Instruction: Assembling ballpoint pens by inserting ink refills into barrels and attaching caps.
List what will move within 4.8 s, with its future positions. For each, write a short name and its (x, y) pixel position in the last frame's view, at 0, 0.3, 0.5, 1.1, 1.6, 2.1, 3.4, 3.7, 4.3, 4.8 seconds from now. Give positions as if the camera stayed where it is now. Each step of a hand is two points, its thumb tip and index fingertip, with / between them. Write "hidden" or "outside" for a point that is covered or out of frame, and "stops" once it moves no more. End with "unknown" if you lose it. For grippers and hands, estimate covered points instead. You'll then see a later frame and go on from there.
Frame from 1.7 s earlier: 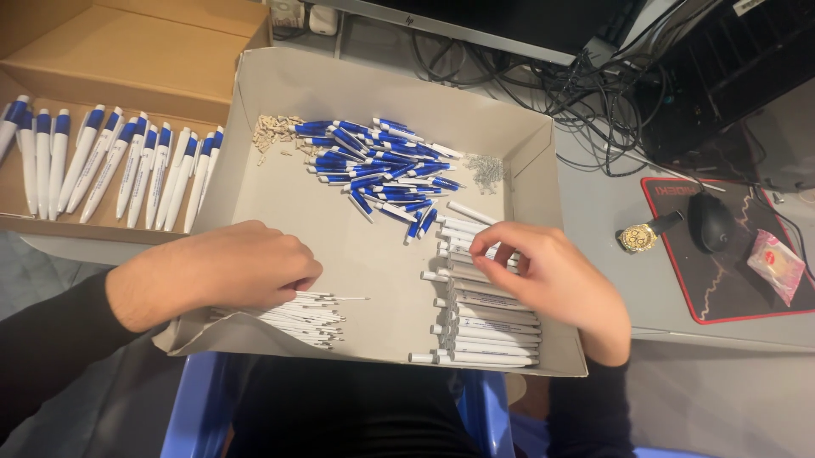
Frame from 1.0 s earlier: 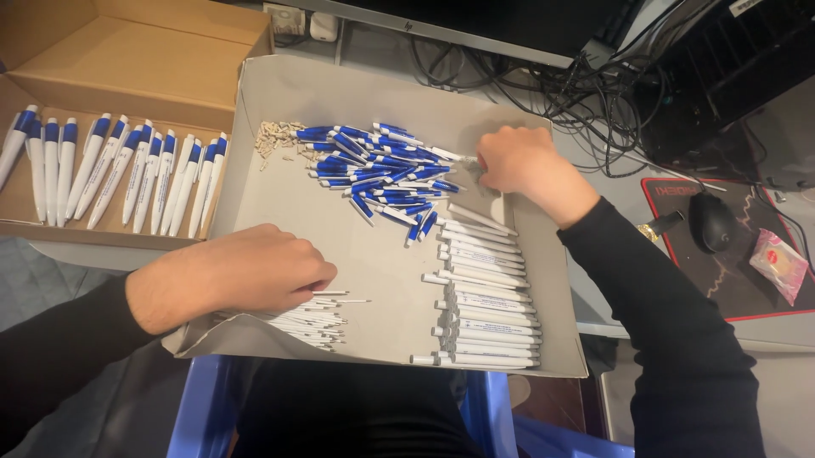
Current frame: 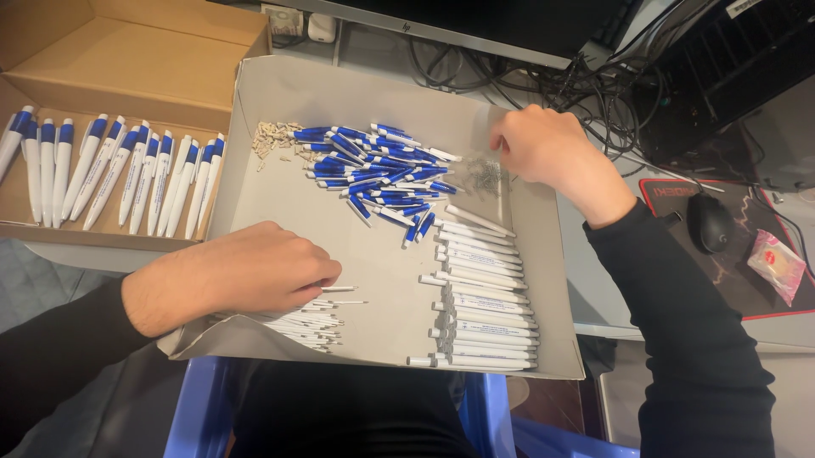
thin white ink refill: (323, 289) (324, 291) (323, 292) (326, 292) (343, 274) (388, 240) (405, 261) (405, 260) (380, 242) (376, 232)
small metal spring: hidden hidden hidden hidden (487, 144) (447, 222) (417, 256) (413, 252) (405, 232) (403, 230)
white pen barrel: (480, 221) (480, 221) (480, 221) (480, 221) (480, 221) hidden hidden hidden (471, 219) (465, 197)
left hand: (311, 289)/(312, 292) (312, 290)/(311, 293) (312, 290)/(310, 294) (312, 290)/(310, 292) (328, 274)/(325, 277) (369, 247)/(376, 249) (397, 266)/(395, 274) (399, 265)/(391, 268) (368, 254)/(396, 219) (362, 245)/(379, 233)
right hand: (512, 150)/(503, 149) (507, 154)/(499, 146) (512, 153)/(498, 146) (510, 144)/(504, 142) (495, 147)/(488, 141) (460, 221)/(448, 225) (425, 255)/(426, 263) (421, 253)/(427, 268) (470, 205)/(472, 212) (469, 205)/(479, 206)

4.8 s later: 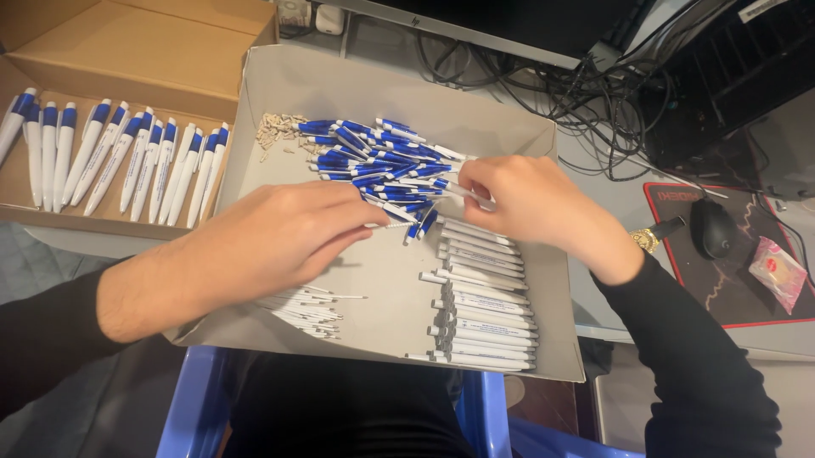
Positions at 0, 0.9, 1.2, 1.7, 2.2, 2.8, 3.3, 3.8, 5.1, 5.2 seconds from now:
white pen barrel: (469, 195) (424, 240) (413, 243) (407, 271) (406, 274) (407, 273) (406, 272) (405, 273) (406, 279) (405, 280)
small beige plastic click piece: hidden hidden hidden hidden hidden hidden hidden (418, 255) (411, 271) (412, 271)
left hand: (365, 238)/(382, 226) (387, 233)/(386, 225) (413, 233)/(428, 165) (285, 114)/(300, 114) (275, 129)/(290, 141) (278, 128)/(286, 144) (360, 173)/(363, 178) (407, 249)/(417, 255) (398, 257)/(413, 243) (381, 214)/(398, 208)
right hand: (473, 203)/(483, 204) (436, 251)/(431, 248) (417, 257)/(416, 255) (413, 272)/(406, 268) (414, 279)/(399, 274) (415, 276)/(400, 275) (415, 277)/(399, 274) (413, 282)/(403, 274) (412, 286)/(399, 284) (410, 282)/(396, 283)

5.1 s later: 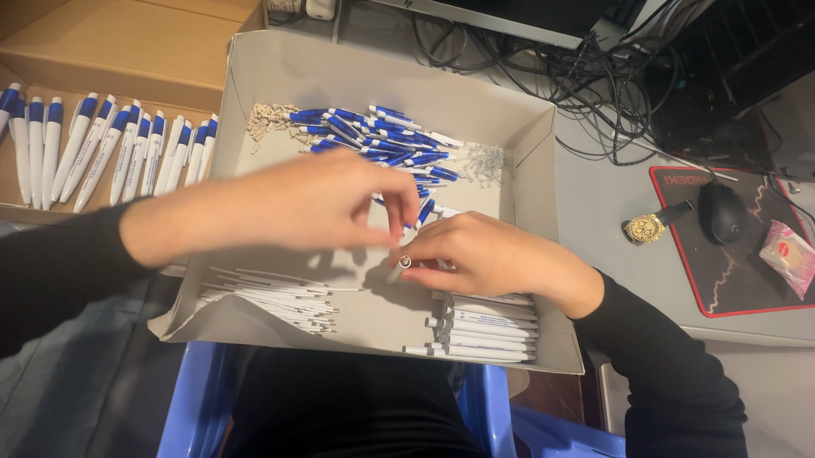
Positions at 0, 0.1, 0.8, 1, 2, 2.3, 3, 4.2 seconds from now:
white pen barrel: (399, 270) (398, 271) (397, 271) (397, 270) (415, 230) (426, 229) (435, 232) (430, 227)
small beige plastic click piece: (405, 262) (406, 262) (405, 263) (405, 261) (398, 215) hidden hidden hidden
blue pen cap with white clip: hidden hidden (356, 198) (355, 201) (380, 204) (380, 210) (379, 228) (372, 223)
left hand: (389, 248)/(405, 233) (372, 204)/(390, 198) (337, 191)/(349, 187) (339, 198)/(349, 189) (357, 190)/(371, 205) (365, 202)/(371, 211) (375, 237)/(376, 240) (362, 230)/(369, 234)
right hand: (405, 277)/(393, 276) (403, 273)/(390, 274) (402, 275)/(384, 271) (402, 274)/(387, 274) (414, 238)/(412, 241) (419, 230)/(400, 230) (415, 235)/(390, 224) (415, 230)/(393, 220)

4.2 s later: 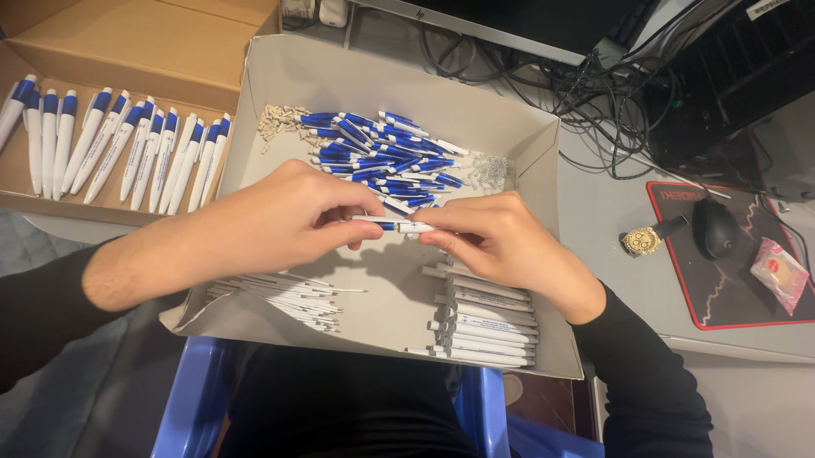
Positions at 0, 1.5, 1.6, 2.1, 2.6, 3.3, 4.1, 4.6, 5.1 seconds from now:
white pen barrel: (439, 230) (431, 250) (431, 255) (435, 244) (420, 250) (421, 255) stops
blue pen cap with white clip: (382, 225) (354, 234) (353, 241) (359, 240) (358, 250) hidden hidden hidden (359, 258)
left hand: (373, 231)/(378, 235) (362, 242)/(365, 249) (363, 250)/(366, 256) (374, 249)/(382, 250) (378, 267)/(391, 254) (381, 260)/(400, 252) (379, 255)/(399, 256) (380, 256)/(400, 255) (383, 275)/(393, 266)
right hand: (424, 233)/(403, 222) (477, 260)/(457, 254) (477, 262)/(456, 259) (486, 250)/(466, 251) (476, 253)/(458, 261) (469, 256)/(463, 278) (467, 258)/(451, 259) (466, 256)/(447, 262) (467, 256)/(464, 281)

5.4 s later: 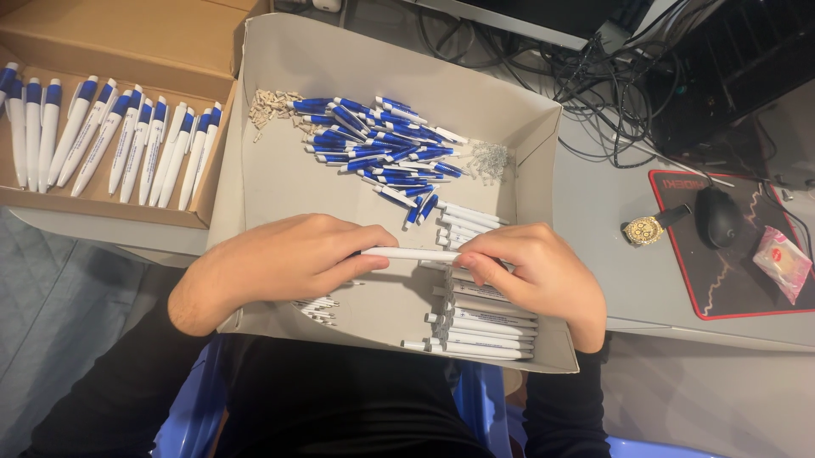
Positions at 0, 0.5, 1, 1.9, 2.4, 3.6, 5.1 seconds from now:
right hand: (464, 253)/(464, 277) (466, 258)/(451, 248) (462, 256)/(446, 265) (463, 253)/(467, 283) (464, 264)/(455, 260) (461, 263)/(453, 267) (456, 275)/(455, 272)

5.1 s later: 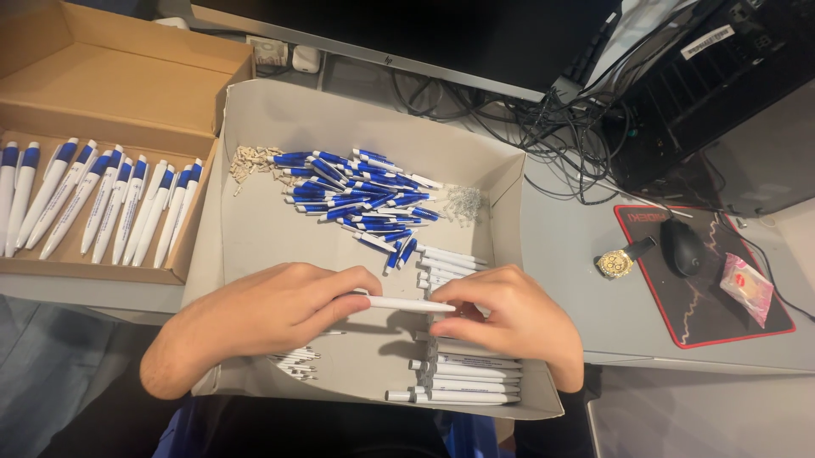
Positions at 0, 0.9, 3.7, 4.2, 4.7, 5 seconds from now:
white pen barrel: (407, 304) (398, 304) hidden hidden (110, 221) (110, 221)
blue pen cap with white clip: hidden (341, 301) hidden hidden (126, 168) (126, 168)
left hand: (358, 302)/(382, 294) (364, 313)/(378, 298) (152, 167)/(124, 148) (172, 137)/(169, 118) (273, 303)/(282, 289) (267, 346)/(271, 328)
right hand: (433, 319)/(432, 316) (435, 305)/(453, 338) unknown

